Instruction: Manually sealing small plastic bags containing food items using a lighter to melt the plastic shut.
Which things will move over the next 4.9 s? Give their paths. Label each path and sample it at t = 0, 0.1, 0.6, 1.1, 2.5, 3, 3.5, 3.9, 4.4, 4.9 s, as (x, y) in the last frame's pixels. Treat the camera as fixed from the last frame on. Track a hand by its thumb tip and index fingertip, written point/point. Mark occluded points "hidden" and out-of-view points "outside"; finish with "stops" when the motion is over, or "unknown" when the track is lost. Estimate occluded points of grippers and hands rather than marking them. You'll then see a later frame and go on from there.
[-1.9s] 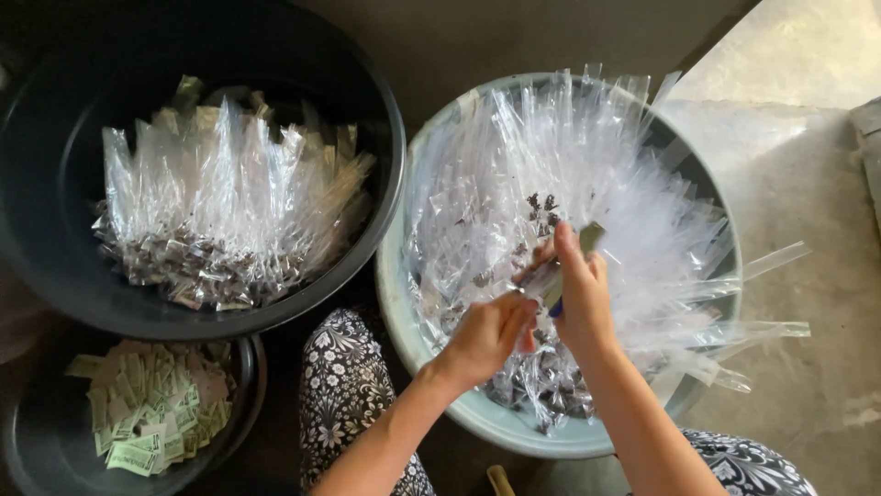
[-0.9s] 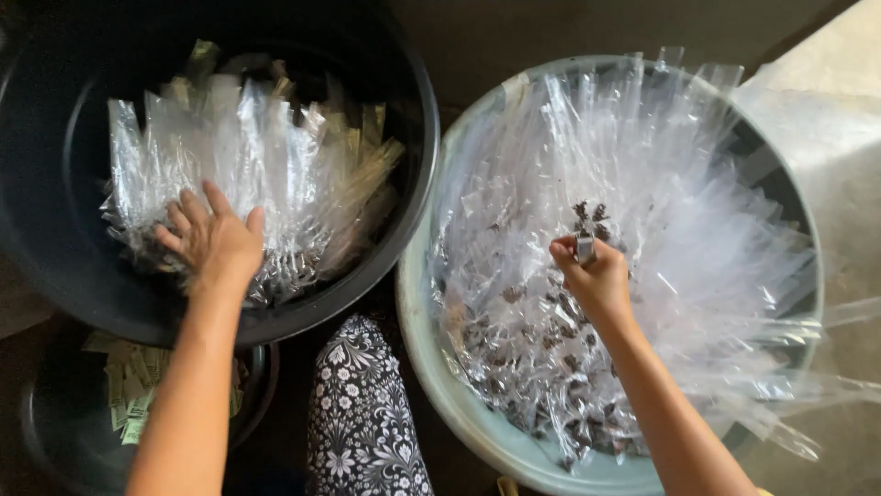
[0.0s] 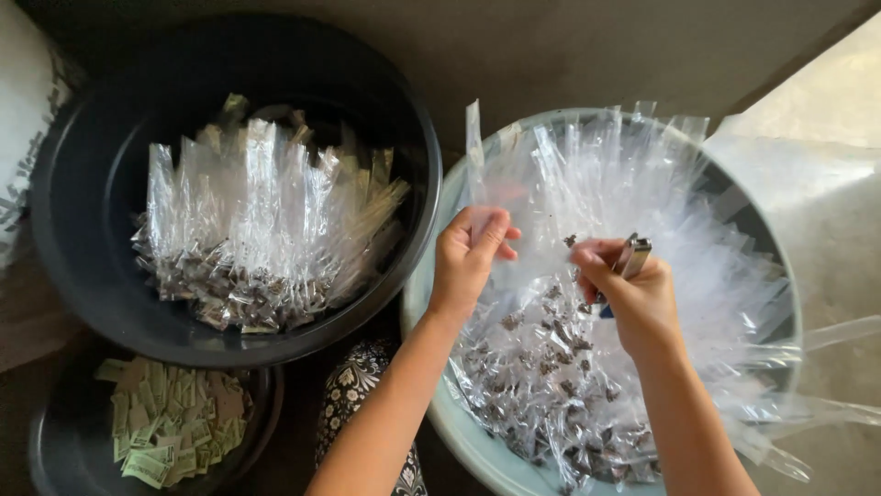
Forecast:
small metal stapler with blue end: (626, 267) (638, 287) (682, 300) (691, 296) (577, 317) (618, 276) (584, 259) (461, 230) (631, 281) (695, 324)
bunch of narrow clear spice bags: (478, 207) (484, 210) (567, 322) (578, 339) (522, 308) (538, 365) (275, 204) (247, 205) hidden hidden
left hand: (506, 216)/(505, 221) (518, 225)/(514, 230) (558, 318)/(560, 316) (565, 368)/(577, 356) (521, 316)/(529, 357) (535, 403)/(538, 410) (332, 244)/(296, 204) (287, 243)/(255, 204) (432, 254)/(424, 229) (488, 206)/(490, 206)
right hand: (576, 253)/(575, 256) (579, 270)/(578, 287) (613, 290)/(618, 282) (628, 296)/(624, 250) (544, 288)/(546, 283) (611, 234)/(603, 275) (551, 242)/(556, 247) (451, 234)/(467, 238) (580, 270)/(584, 266) (642, 316)/(638, 315)

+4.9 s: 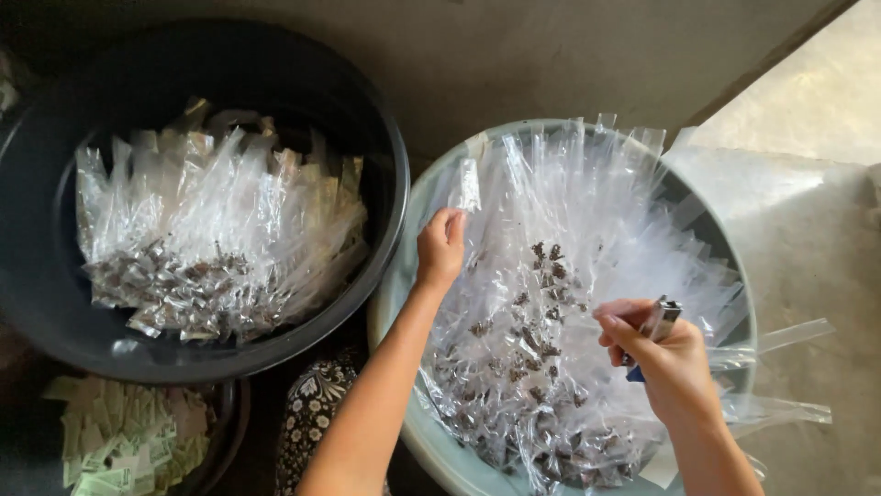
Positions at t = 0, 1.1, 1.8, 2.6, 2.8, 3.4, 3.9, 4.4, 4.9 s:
small metal stapler with blue end: (655, 331) (615, 279) (581, 287) (568, 294) (567, 292) (634, 308) (665, 327) (605, 307) (620, 301)
bunch of narrow clear spice bags: (458, 209) (500, 311) (509, 292) (507, 292) (499, 290) (562, 345) (586, 300) (539, 311) (540, 323)
left hand: (459, 216)/(461, 215) (505, 332)/(511, 296) (507, 292)/(517, 284) (505, 301)/(505, 290) (485, 296)/(490, 263) (518, 401)/(533, 378) (454, 237)/(456, 235) (541, 319)/(545, 310) (535, 341)/(538, 381)
right hand: (606, 324)/(602, 323) (557, 273)/(559, 249) (527, 288)/(530, 282) (514, 292)/(518, 271) (515, 288)/(522, 279) (586, 316)/(583, 303) (608, 324)/(612, 326) (551, 299)/(551, 290) (584, 270)/(593, 252)

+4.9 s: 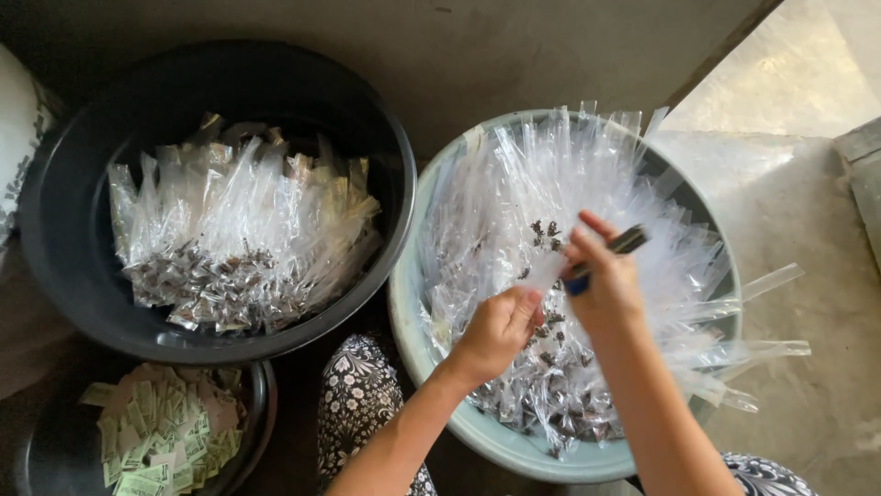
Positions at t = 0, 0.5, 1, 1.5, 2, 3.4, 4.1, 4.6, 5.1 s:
small metal stapler with blue end: (606, 256) (553, 263) (639, 250) (526, 136) (599, 166) (608, 239) (616, 240) (603, 246) (596, 238)
bunch of narrow clear spice bags: (538, 281) (521, 307) (262, 191) hidden hidden hidden hidden hidden hidden
bunch of narrow clear spice bags: hidden hidden hidden hidden (471, 198) (497, 258) (523, 265) (527, 265) (520, 259)
left hand: (535, 294)/(541, 330) (531, 322)/(533, 347) (280, 231)/(250, 209) (449, 234)/(436, 211) (476, 203)/(479, 206) (477, 233)/(489, 226) (532, 268)/(526, 249) (517, 261)/(515, 245) (497, 253)/(502, 244)
right hand: (572, 231)/(579, 217) (543, 225)/(540, 271) (617, 223)/(613, 239) (508, 142)/(528, 129) (568, 171)/(573, 167) (568, 235)/(569, 232) (577, 223)/(577, 218) (560, 239)/(562, 238) (551, 238)/(557, 231)

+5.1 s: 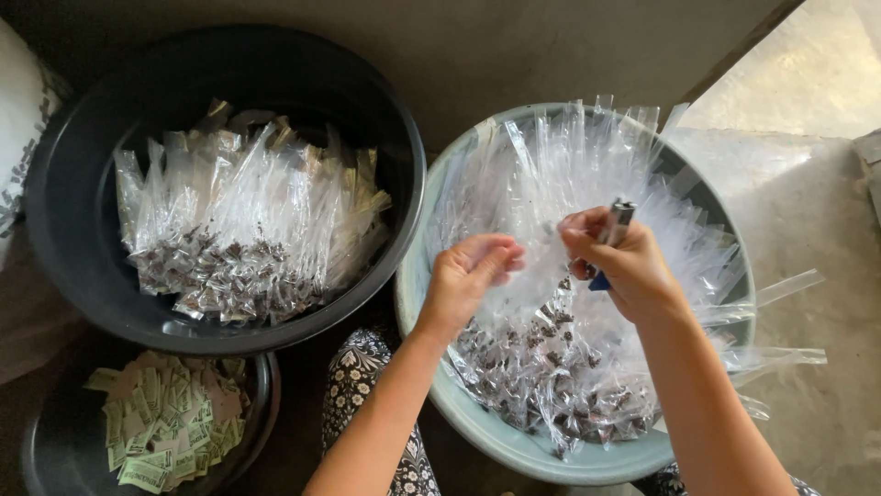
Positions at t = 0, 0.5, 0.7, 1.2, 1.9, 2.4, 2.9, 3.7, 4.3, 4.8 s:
small metal stapler with blue end: (611, 237) (576, 252) (586, 245) (615, 235) (609, 245) (567, 256) (696, 260) (532, 147) (693, 213) (662, 270)
bunch of narrow clear spice bags: (531, 256) (507, 266) (515, 264) (533, 264) (540, 278) (525, 283) (473, 302) hidden hidden hidden
bunch of narrow clear spice bags: hidden hidden hidden hidden hidden hidden hidden hidden (509, 198) (594, 266)
left hand: (508, 249)/(513, 241) (538, 282)/(513, 268) (502, 252)/(517, 250) (491, 213)/(506, 232) (545, 280)/(548, 314) (530, 289)/(529, 322) (461, 341)/(470, 351) (495, 233)/(484, 216) (513, 180)/(518, 185) (606, 273)/(601, 278)
right hand: (564, 236)/(571, 229) (529, 268)/(528, 256) (535, 257)/(541, 250) (557, 257)/(565, 244) (557, 250)/(564, 244) (572, 218)/(527, 235) (706, 217)/(691, 245) (515, 159)/(537, 138) (641, 202)/(646, 191) (607, 269)/(598, 262)

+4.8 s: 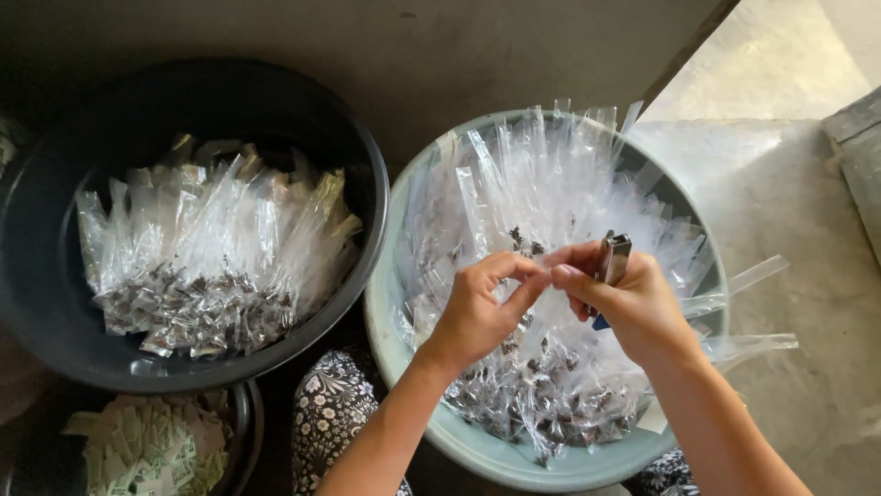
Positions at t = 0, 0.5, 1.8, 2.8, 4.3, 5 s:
small metal stapler with blue end: (610, 271) (718, 283) (641, 244) (564, 266) (606, 238) (563, 257)
bunch of narrow clear spice bags: (542, 273) (641, 267) (543, 282) (512, 301) (301, 218) hidden
left hand: (549, 280)/(548, 284) (486, 229)/(462, 209) (498, 274)/(495, 245) (548, 329)/(544, 271) (290, 287)/(296, 297) (462, 227)/(435, 213)
right hand: (556, 274)/(550, 268) (660, 275)/(669, 269) (576, 255)/(565, 209) (509, 290)/(512, 284) (586, 208)/(585, 229) (530, 254)/(534, 256)

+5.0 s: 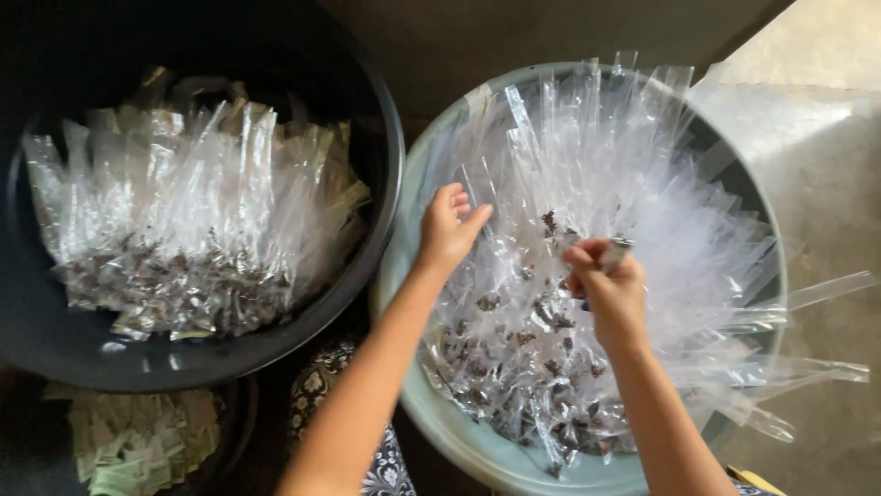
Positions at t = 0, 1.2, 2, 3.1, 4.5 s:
small metal stapler with blue end: (610, 259) (616, 290) (777, 331) (670, 327) (571, 289)
bunch of narrow clear spice bags: hidden (525, 282) (622, 361) (570, 331) (253, 194)
left hand: (489, 209)/(458, 187) (541, 308)/(524, 274) (579, 420)/(578, 416) (576, 361)/(581, 359) (268, 249)/(247, 227)
right hand: (570, 251)/(573, 253) (552, 291)/(553, 274) (693, 332)/(692, 309) (588, 325)/(596, 316) (539, 296)/(544, 291)

